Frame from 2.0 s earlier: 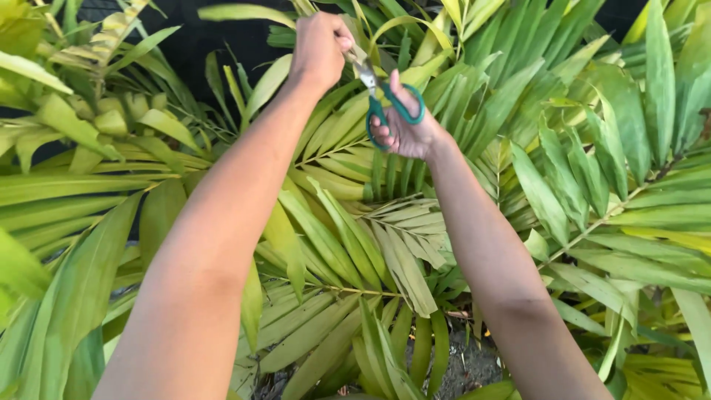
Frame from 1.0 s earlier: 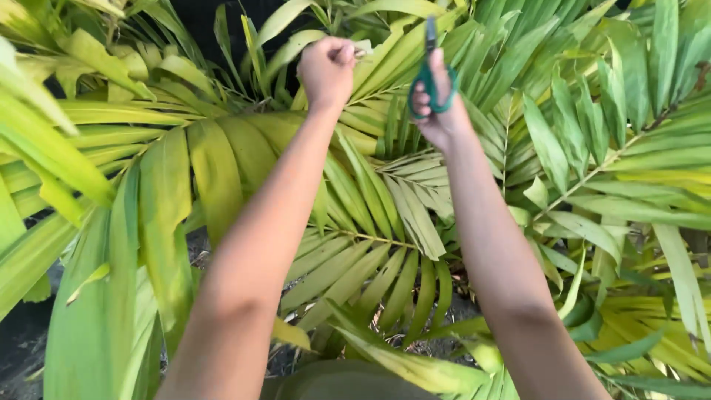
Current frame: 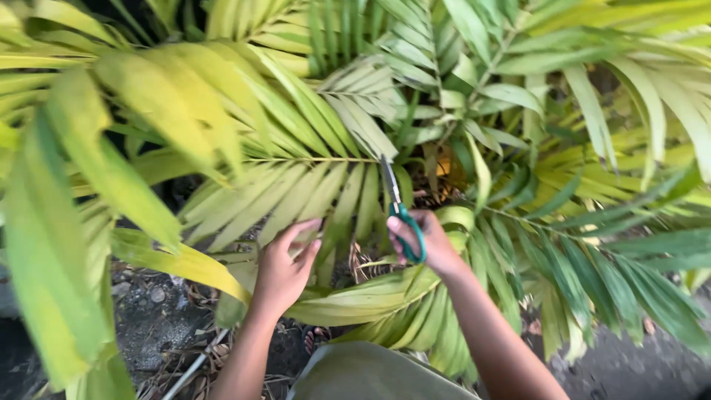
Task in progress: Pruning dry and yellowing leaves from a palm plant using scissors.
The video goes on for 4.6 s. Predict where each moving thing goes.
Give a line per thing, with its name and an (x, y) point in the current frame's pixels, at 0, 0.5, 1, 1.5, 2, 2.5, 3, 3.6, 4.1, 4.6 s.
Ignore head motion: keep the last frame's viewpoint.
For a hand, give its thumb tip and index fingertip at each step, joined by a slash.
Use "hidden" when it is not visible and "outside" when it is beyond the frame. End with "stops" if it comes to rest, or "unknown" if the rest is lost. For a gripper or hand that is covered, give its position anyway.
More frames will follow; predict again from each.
green-handled scissors: (399, 213) (526, 286) (561, 330) (638, 364) outside outside outside outside (626, 289) (612, 286)
blemished green palm frond tip: hidden hidden hidden hidden hidden hidden (698, 218) (609, 291) (597, 328) (595, 316)
palm frond with thin green leaflets: hidden hidden hidden hidden hidden outside (652, 190) (580, 232) (563, 249) (569, 236)
left hand: (318, 242)/(318, 220) (428, 314)/(410, 298) (453, 336)/(454, 326) (536, 369)/(540, 360) (680, 309)/(689, 286) (668, 268)/(655, 284) (641, 289)/(654, 286) (610, 307)/(596, 304) (570, 335)/(555, 329) (578, 295)/(593, 267)
right hand: (390, 219)/(395, 238) (535, 302)/(501, 310) (549, 340)/(556, 347) (628, 371)/(622, 379) outside outside outside outside (614, 304)/(622, 300) (601, 304)/(602, 297)

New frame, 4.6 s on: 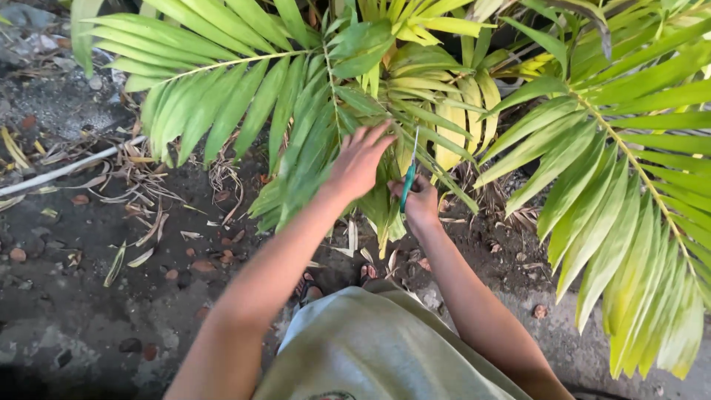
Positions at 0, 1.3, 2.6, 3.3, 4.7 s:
green-handled scissors: (410, 173) (413, 172) (390, 164) (393, 166) (396, 153)
blemished green palm frond tip: (383, 194) (372, 187) (363, 159) (357, 153) (329, 150)
palm frond with thin green leaflets: (394, 109) (384, 110) (383, 106) (384, 104) (367, 108)
left hand: (366, 156)/(387, 132) (390, 157)/(395, 168) (382, 172)/(362, 156) (380, 169)/(370, 153) (352, 162)/(337, 153)
right hand: (392, 185)/(398, 181) (395, 179)/(403, 177) (390, 145)/(381, 182) (381, 155)/(386, 179) (382, 158)/(407, 174)

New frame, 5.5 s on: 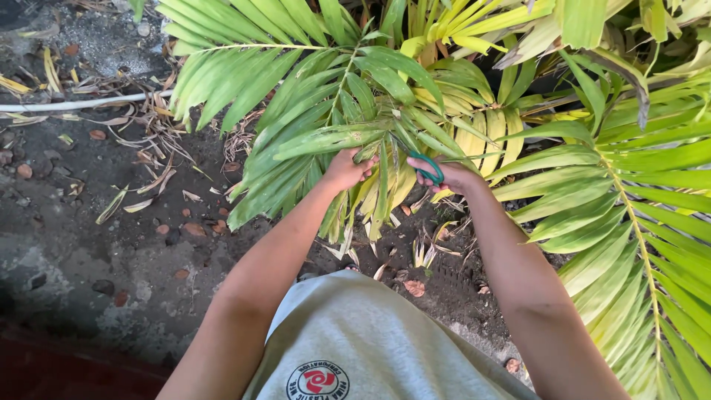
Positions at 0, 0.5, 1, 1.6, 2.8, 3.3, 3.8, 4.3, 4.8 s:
green-handled scissors: (419, 163) (419, 170) (409, 134) (413, 172) (400, 180) (397, 217) (414, 183) (410, 159) (413, 235)
blemished green palm frond tip: (355, 139) (358, 139) (356, 139) (356, 134) (356, 127) (364, 127) (369, 127) stops
palm frond with thin green leaflets: (404, 109) (408, 108) (405, 105) (405, 105) (405, 94) (415, 99) (413, 84) (411, 78) (413, 76)
left hand: (371, 161)/(371, 151) (370, 162)/(373, 156) (376, 164)/(378, 160) (375, 157)/(372, 157) (379, 161)/(375, 147) (384, 165)/(382, 156) (386, 167)/(384, 162) (385, 183)/(381, 179) (386, 188)/(384, 183)
right hand: (408, 159)/(423, 182) (411, 167)/(416, 193) (394, 139)/(397, 136) (400, 182)/(405, 187) (393, 168)/(399, 201) (402, 204)/(392, 235) (397, 185)/(394, 188) (390, 165)/(395, 166) (406, 229)/(400, 253)

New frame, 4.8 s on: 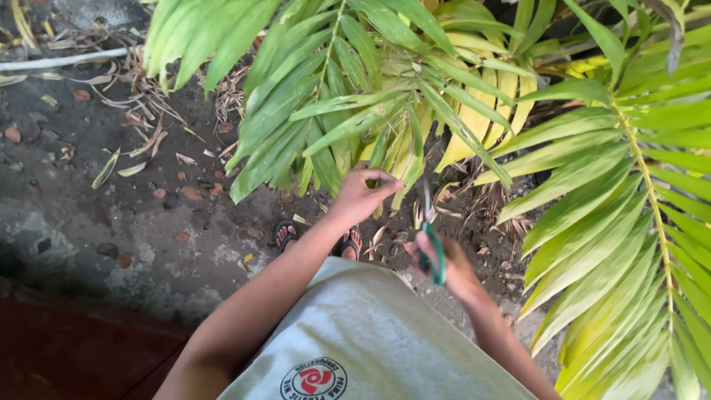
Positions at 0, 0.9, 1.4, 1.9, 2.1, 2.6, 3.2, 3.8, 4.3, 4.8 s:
green-handled scissors: (430, 239) (407, 225) (403, 214) (406, 205) (409, 195) (412, 172) (412, 147) (419, 144) (423, 152) (421, 187)
blemished green palm frond tip: (380, 117) (372, 115) (369, 116) (368, 117) (367, 118) (361, 118) (356, 123) (359, 126) (361, 134) (361, 151)
palm frond with thin green leaflets: (425, 64) (420, 59) (416, 57) (414, 61) (411, 61) (403, 64) (397, 67) (396, 67) (399, 77) (499, 70)
left hand: (399, 188)/(397, 182) (395, 189)/(391, 184) (393, 192)/(389, 188) (386, 199)/(387, 194) (387, 200)/(386, 194) (389, 198)/(386, 193) (388, 199)/(385, 194) (380, 198)/(377, 195) (370, 201)/(367, 198) (363, 208)/(357, 202)
right hand: (423, 235)/(417, 255) (398, 220)/(394, 240) (396, 201)/(390, 227) (403, 190)/(394, 213) (405, 181)/(400, 207) (405, 159)/(404, 187) (401, 137)/(409, 162) (406, 140)/(419, 163) (408, 156)/(424, 168) (407, 186)/(407, 195)

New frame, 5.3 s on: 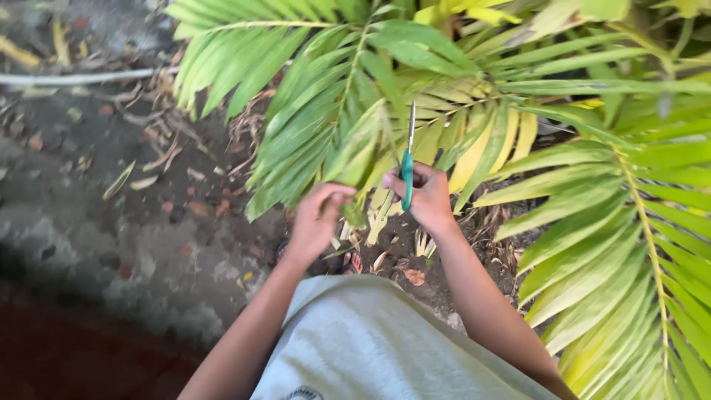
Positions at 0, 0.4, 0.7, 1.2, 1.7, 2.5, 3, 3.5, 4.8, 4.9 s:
green-handled scissors: (408, 164) (446, 176) (581, 212) (655, 116) (521, 186) (622, 133) (575, 165) (540, 160) (515, 219) (508, 227)
blemished green palm frond tip: (359, 153) (344, 154) (351, 179) (342, 173) hidden hidden hidden hidden hidden hidden
narrow leaf with dry brown tip: (643, 29) (643, 29) (643, 29) (643, 29) (643, 29) (597, 112) (565, 138) (534, 126) (507, 165) (495, 174)
palm frond with thin green leaflets: (502, 87) (502, 87) (502, 87) (502, 87) (527, 133) (509, 131) (542, 128) hidden (604, 199) (604, 199)
left hand: (347, 197)/(354, 194) (327, 192)/(335, 186) (347, 194)/(341, 161) (458, 220)/(462, 203) (475, 164)/(481, 163) (455, 192)/(453, 186) (466, 185)/(466, 181) (519, 122)/(518, 123) (462, 179)/(465, 178) (446, 182)/(449, 182)
right hand: (387, 178)/(390, 176) (428, 187)/(432, 182) (557, 211)/(563, 212) (652, 130)/(670, 127) (514, 201)/(507, 199) (592, 136)/(590, 140) (548, 166)/(547, 162) (518, 163)/(516, 161) (511, 223)/(498, 241) (506, 227)/(491, 246)

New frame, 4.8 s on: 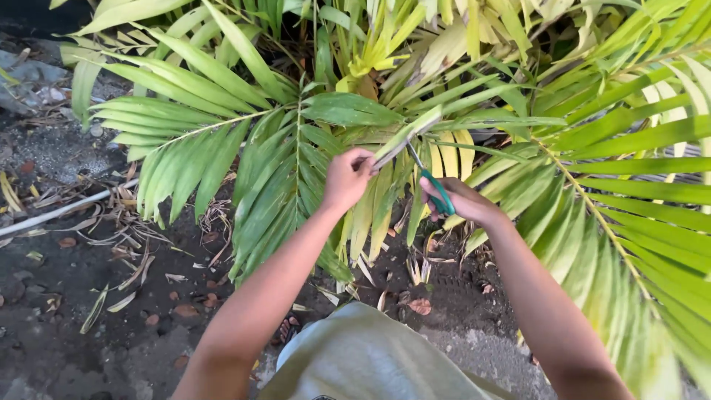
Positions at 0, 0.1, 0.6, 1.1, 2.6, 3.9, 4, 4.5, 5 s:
green-handled scissors: (429, 180) (424, 188) (411, 212) (427, 166) (487, 119) (379, 150) (384, 148) (372, 164) (384, 189)
narrow leaf with dry brown tip: (404, 138) (396, 148) (341, 207) hidden hidden hidden hidden hidden hidden
palm frond with thin green leaflets: (428, 111) (428, 111) (428, 111) (428, 111) (359, 110) (332, 117) (330, 114) (333, 120) (338, 129)
left hand: (375, 162)/(378, 161) (362, 169)/(365, 168) (312, 233)/(317, 230) (342, 226)/(339, 220) (332, 170)/(332, 166) (366, 165)/(354, 153) (356, 165)/(354, 155) (358, 165)/(358, 167) (343, 166)/(342, 168)
right hand: (423, 182)/(428, 206) (419, 186)/(422, 212) (398, 217)/(406, 226) (409, 170)/(415, 167) (454, 143)/(451, 145) (366, 164)/(368, 161) (368, 161)/(369, 159) (359, 175)/(359, 168) (378, 185)/(389, 209)

